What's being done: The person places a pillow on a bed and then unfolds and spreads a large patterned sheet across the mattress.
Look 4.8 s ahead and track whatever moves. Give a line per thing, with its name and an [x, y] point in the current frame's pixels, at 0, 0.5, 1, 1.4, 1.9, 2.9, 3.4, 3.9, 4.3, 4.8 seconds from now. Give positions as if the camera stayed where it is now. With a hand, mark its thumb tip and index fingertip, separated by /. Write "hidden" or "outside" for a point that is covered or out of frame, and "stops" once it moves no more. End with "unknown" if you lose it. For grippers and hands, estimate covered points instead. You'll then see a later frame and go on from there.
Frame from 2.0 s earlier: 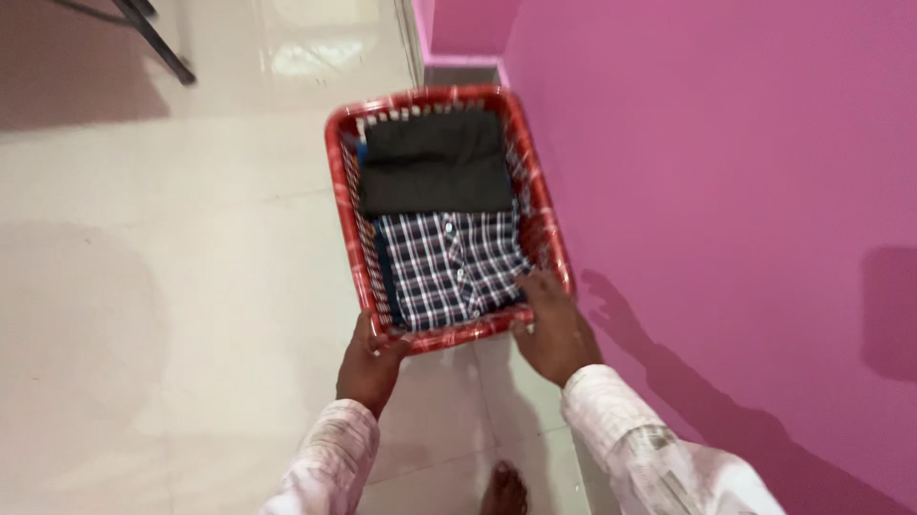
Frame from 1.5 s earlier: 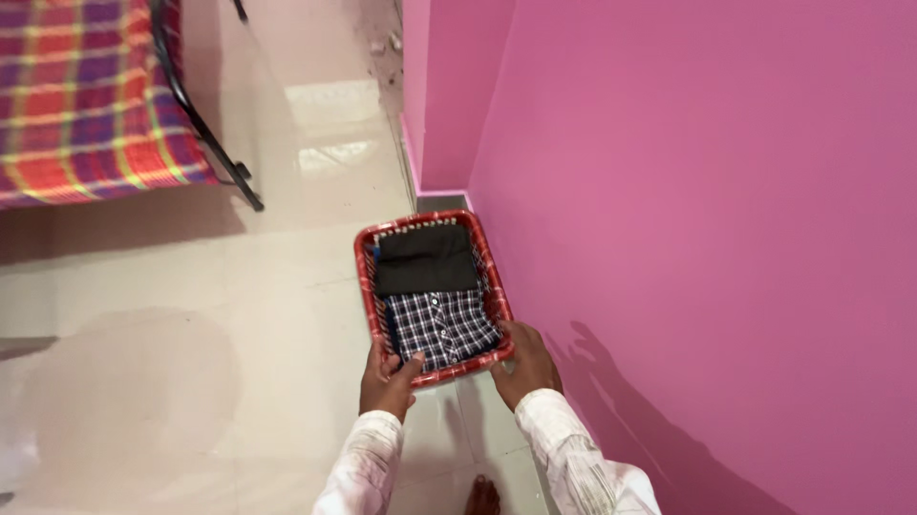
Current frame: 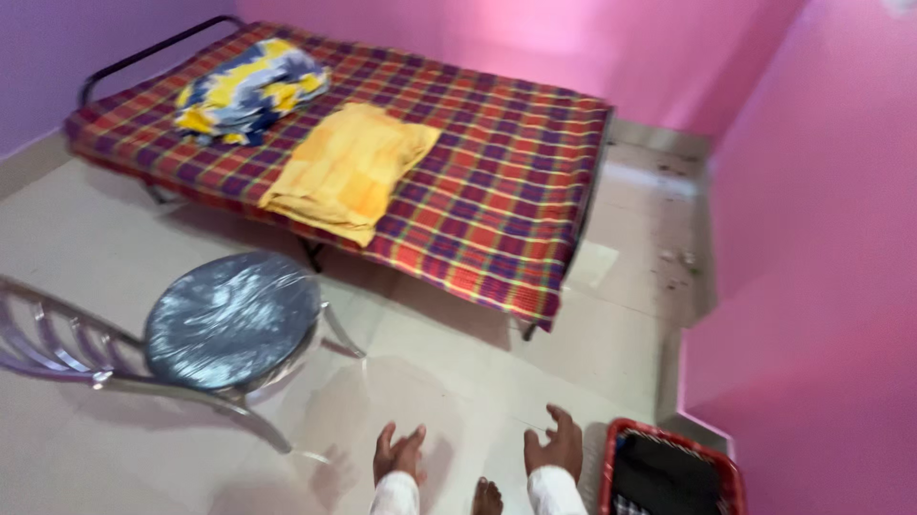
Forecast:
left hand: [424, 428]/[390, 423] [354, 346]/[326, 355] [296, 245]/[277, 256] [281, 186]/[267, 199] [277, 167]/[263, 182] [310, 159]/[299, 144] [313, 165]/[301, 144] [305, 169]/[302, 153] [291, 193]/[291, 172] [283, 203]/[269, 206]
right hand: [529, 432]/[550, 406] [457, 323]/[469, 308] [368, 225]/[387, 206] [329, 173]/[348, 154] [331, 156]/[346, 141] [345, 171]/[366, 164] [321, 161]/[344, 148] [328, 168]/[346, 157] [322, 193]/[336, 172] [290, 201]/[298, 184]

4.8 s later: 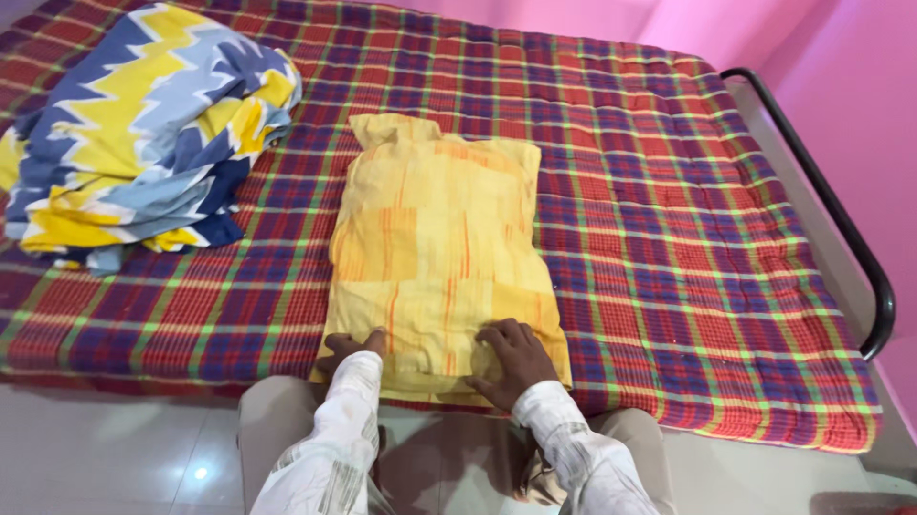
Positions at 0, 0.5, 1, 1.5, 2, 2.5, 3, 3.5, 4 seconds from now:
yellow pillow: [441, 260] [435, 263] [442, 267] [451, 273] [458, 273] [450, 283] [443, 285] [447, 283] [475, 217]
left hand: [383, 335]/[347, 344] [349, 343]/[347, 357] [367, 362]/[345, 365] [379, 354]/[376, 345] [374, 363]/[356, 365] [408, 350]/[373, 334] [407, 351]/[384, 332] [392, 361]/[378, 357] [535, 222]/[500, 166]
right hand: [474, 381]/[483, 340] [470, 378]/[464, 366] [534, 359]/[561, 339] [518, 345]/[532, 340] [558, 348]/[591, 340] [537, 342]/[571, 336] [520, 333]/[531, 330] [526, 353]/[581, 327] [496, 317]/[518, 272]

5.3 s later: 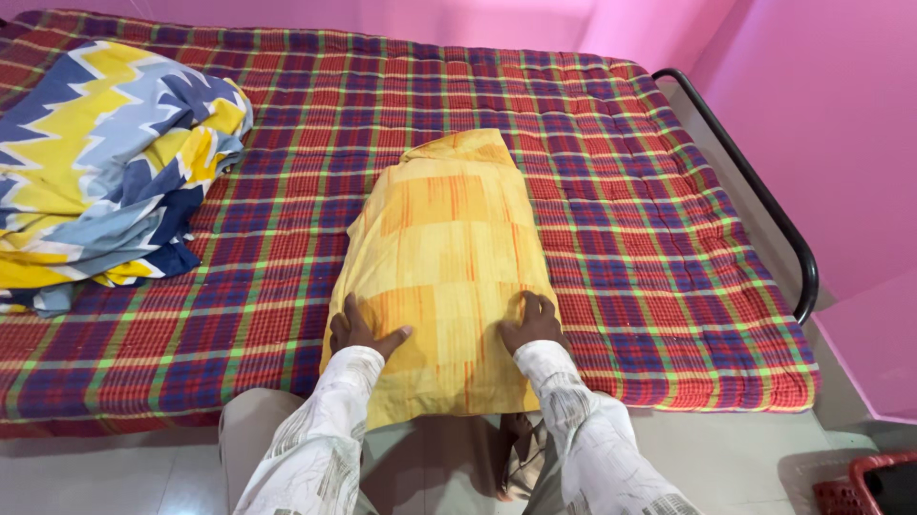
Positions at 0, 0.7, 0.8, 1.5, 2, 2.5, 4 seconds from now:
yellow pillow: [447, 275] [437, 286] [437, 286] [437, 286] [454, 275] [517, 266] [687, 172]
left hand: [410, 334]/[346, 294] [387, 332]/[319, 307] [389, 325]/[318, 300] [405, 338]/[349, 307] [385, 311]/[334, 316] [476, 266]/[454, 251] [609, 239]/[556, 232]
right hand: [503, 325]/[528, 293] [483, 318]/[533, 285] [480, 315]/[529, 275] [444, 335]/[487, 267] [487, 312]/[555, 281] [559, 275]/[575, 253] [723, 194]/[759, 186]

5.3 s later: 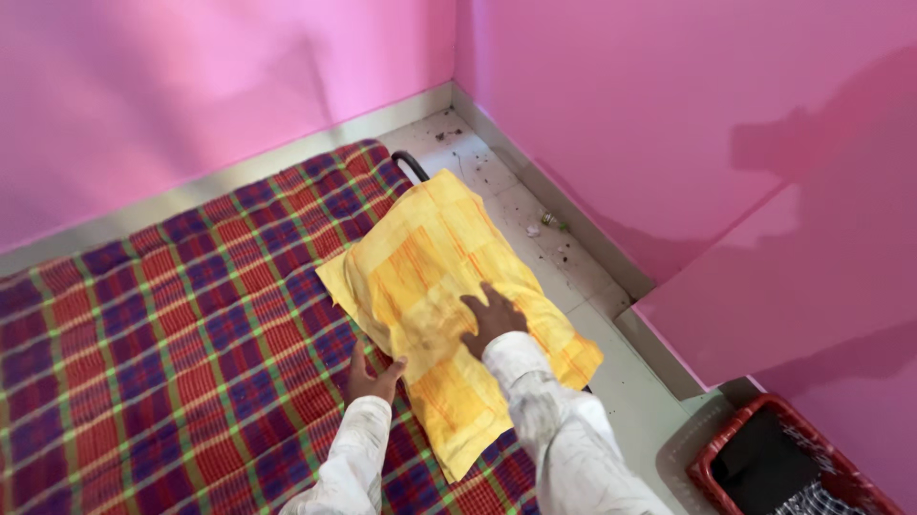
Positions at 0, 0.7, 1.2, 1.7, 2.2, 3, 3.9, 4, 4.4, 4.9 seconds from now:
yellow pillow: [451, 315] [478, 303] stops
left hand: [403, 359]/[358, 340] [378, 385]/[329, 366] [366, 396]/[306, 385] [372, 384]/[311, 366] [371, 380]/[311, 364] [365, 387]/[307, 370] [364, 390]/[300, 374] [360, 391]/[297, 378] [287, 450]/[221, 453] outside
right hand: [464, 340]/[464, 299] [450, 372]/[470, 342] [455, 389]/[473, 357] [465, 392]/[482, 354] [469, 388]/[482, 352] [467, 389]/[476, 357] [465, 390]/[472, 358] [461, 395]/[466, 361] [390, 437]/[394, 403] outside/[254, 510]

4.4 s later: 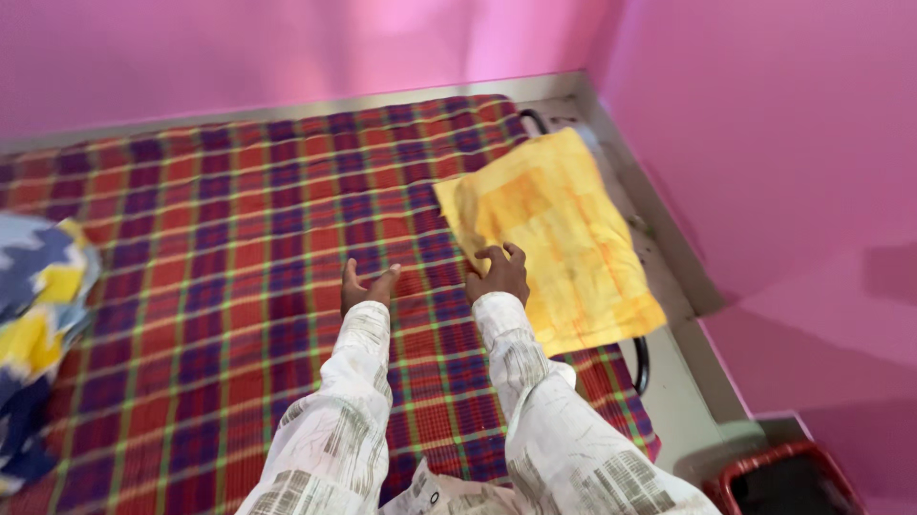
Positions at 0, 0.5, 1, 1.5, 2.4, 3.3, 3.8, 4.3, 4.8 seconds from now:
left hand: [397, 268]/[350, 260] [296, 335]/[247, 338] [242, 358]/[204, 358] [228, 366]/[194, 366] [198, 442]/[159, 456] [186, 451]/[142, 466] [51, 396]/[15, 394] outside outside
right hand: [473, 276]/[481, 256] [374, 308]/[373, 288] [316, 339]/[311, 318] [297, 355]/[300, 333] [278, 396]/[276, 379] [266, 406]/[263, 387] [145, 384]/[150, 358] [59, 398]/[64, 369] [45, 353]/[43, 323]

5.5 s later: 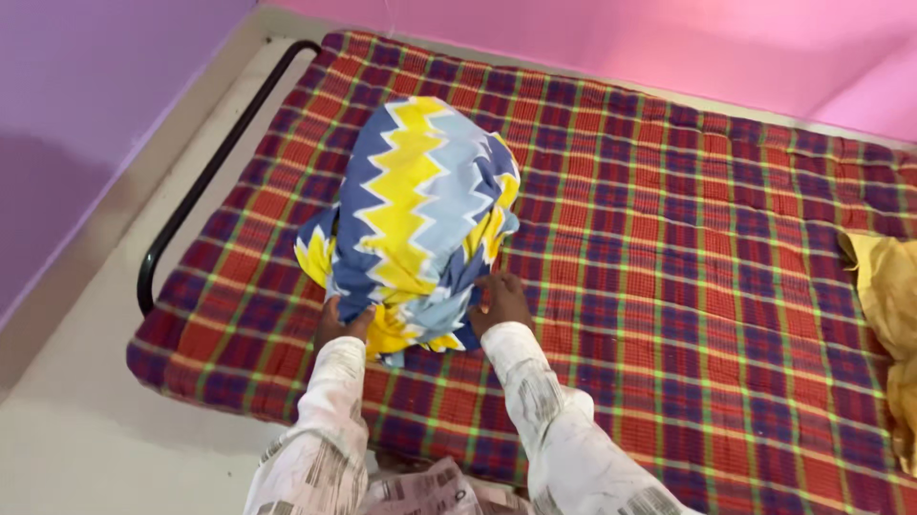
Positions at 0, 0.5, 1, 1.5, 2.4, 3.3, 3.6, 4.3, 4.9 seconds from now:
blue and yellow zigzag sheet: [415, 226] [415, 226] [415, 226] [415, 195] [402, 223] [400, 213] [391, 217] [379, 227] [372, 213]
left hand: [374, 304]/[338, 290] [353, 295]/[324, 272] [360, 284]/[334, 256] [360, 283]/[336, 253] [364, 301]/[354, 263] [413, 232]/[403, 226] [373, 188]/[360, 179] [230, 85]/[197, 73] [202, 112]/[188, 126]
right hand: [478, 305]/[481, 280] [423, 309]/[438, 280] [395, 320]/[406, 300] [384, 333]/[390, 315] [400, 325]/[399, 319] [424, 236]/[425, 221] [413, 233]/[422, 224] [344, 187]/[378, 176] [440, 134]/[440, 112]

